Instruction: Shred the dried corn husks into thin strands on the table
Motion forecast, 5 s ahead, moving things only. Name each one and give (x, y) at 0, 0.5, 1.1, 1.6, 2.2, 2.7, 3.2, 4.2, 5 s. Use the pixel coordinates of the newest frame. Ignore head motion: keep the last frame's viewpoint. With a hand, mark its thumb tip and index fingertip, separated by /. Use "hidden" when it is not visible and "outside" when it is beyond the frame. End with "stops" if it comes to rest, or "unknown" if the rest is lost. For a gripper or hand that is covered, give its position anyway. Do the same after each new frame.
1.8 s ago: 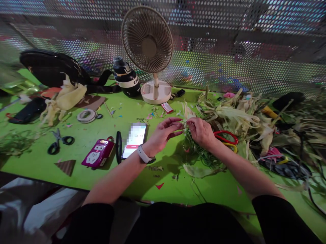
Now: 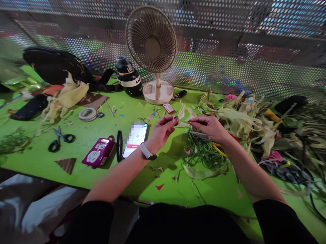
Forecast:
left hand: (178, 121)/(174, 118) (184, 125)/(179, 124) (184, 126)/(180, 125) (184, 127)/(181, 124) (184, 127)/(181, 123) (185, 127)/(181, 124) (186, 129)/(183, 124) (185, 128)/(181, 124) (184, 132)/(183, 119)
right hand: (190, 124)/(189, 124) (189, 128)/(192, 131) (184, 129)/(187, 126) (185, 126)/(183, 126) (189, 124)/(185, 125) (189, 124)/(186, 125) (188, 125)/(186, 126) (186, 126)/(184, 127) (186, 128)/(185, 126)

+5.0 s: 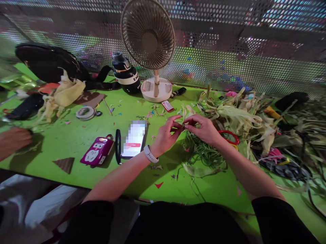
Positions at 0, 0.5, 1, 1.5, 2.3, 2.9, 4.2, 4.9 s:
left hand: (183, 130)/(182, 117) (181, 122)/(180, 121) (183, 124)/(181, 125) (182, 123)/(178, 124) (180, 121)/(177, 123) (183, 123)/(180, 131) (186, 128)/(181, 132) (183, 123)/(178, 127)
right hand: (185, 126)/(184, 124) (186, 123)/(185, 124) (185, 124)/(184, 125) (195, 113)/(194, 115) (197, 112)/(196, 120) (192, 119)/(190, 123) (195, 117)/(192, 120) (183, 128)/(181, 127)

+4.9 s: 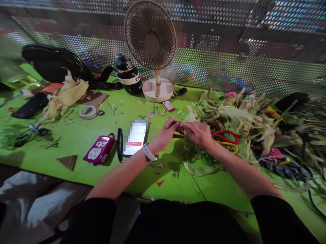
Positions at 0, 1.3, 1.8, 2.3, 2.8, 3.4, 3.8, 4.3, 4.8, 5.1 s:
small knotted pale corn husk piece: (187, 120) (186, 119) (186, 118) (187, 119) (187, 126) (188, 131) (189, 133) (188, 129) (186, 126) (184, 118)
left hand: (184, 122)/(179, 126) (182, 119)/(176, 123) (181, 120)/(179, 119) (184, 124)/(183, 120) (191, 135)/(188, 133) (189, 133)/(189, 132) (191, 135)/(191, 135) (186, 126)/(184, 127) (187, 127)/(185, 128) (178, 117)/(177, 119)
right hand: (184, 127)/(182, 126) (191, 115)/(189, 120) (188, 122)/(185, 124) (189, 119)/(187, 124) (183, 131)/(180, 126) (185, 126)/(186, 128) (185, 122)/(186, 124) (189, 123)/(192, 127) (188, 121)/(191, 125) (185, 126)/(188, 128)

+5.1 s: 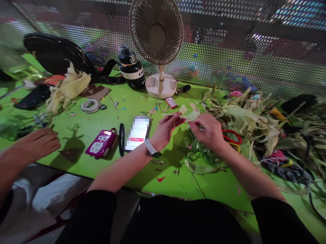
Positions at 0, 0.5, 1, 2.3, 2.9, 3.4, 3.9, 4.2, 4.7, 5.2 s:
small knotted pale corn husk piece: (187, 116) (187, 116) (187, 115) (188, 127) (190, 127) (190, 126) (193, 129) (191, 128) (189, 124) (187, 120)
left hand: (182, 114)/(180, 116) (185, 120)/(183, 119) (186, 120)/(185, 117) (191, 135)/(194, 135) (195, 133)/(190, 134) (193, 132)/(190, 133) (196, 135)/(194, 138) (191, 126)/(192, 128) (192, 128)/(189, 132) (181, 113)/(183, 117)
right hand: (188, 124)/(190, 126) (181, 127)/(182, 132) (180, 133)/(184, 139) (184, 132)/(180, 123) (187, 124)/(185, 125) (184, 126)/(186, 124) (186, 122)/(188, 124) (192, 115)/(196, 120) (190, 119)/(196, 125) (194, 116)/(197, 119)

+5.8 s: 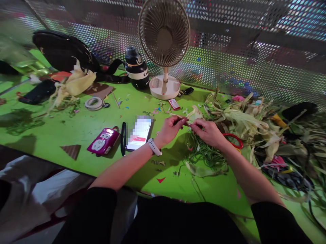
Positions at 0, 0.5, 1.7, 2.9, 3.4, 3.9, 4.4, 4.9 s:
small knotted pale corn husk piece: (190, 119) (189, 118) (190, 119) (193, 121) (193, 125) (191, 131) (194, 130) (193, 125)
left hand: (189, 119)/(188, 122) (184, 117)/(185, 117) (188, 120)/(188, 117) (194, 126)/(193, 124) (195, 130)/(195, 132) (196, 135)/(193, 137) (196, 133)/(196, 135) (193, 128)/(192, 130)
right hand: (190, 126)/(194, 131) (184, 129)/(190, 135) (182, 132)/(186, 139) (196, 117)/(199, 127) (196, 115)/(200, 126) (187, 127)/(185, 126) (191, 122)/(190, 121) (192, 121)/(197, 129)

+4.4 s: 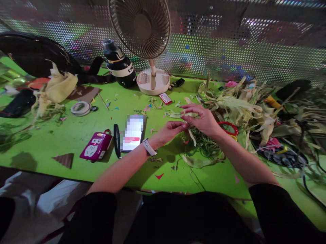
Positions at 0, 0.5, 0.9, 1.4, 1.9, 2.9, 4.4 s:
small knotted pale corn husk piece: (187, 123) (185, 119) (183, 118) (176, 119) (173, 124) (187, 135) (186, 131)
left hand: (189, 126)/(189, 128) (185, 121)/(185, 123) (181, 124)/(183, 124) (173, 123)/(173, 119) (170, 124)/(170, 120) (188, 140)/(184, 135) (184, 138)/(186, 135)
right hand: (182, 116)/(182, 114) (184, 115)/(190, 121) (185, 113)/(189, 118) (170, 134)/(178, 138) (174, 130)/(179, 133) (177, 130)/(179, 127) (183, 127)/(181, 126)

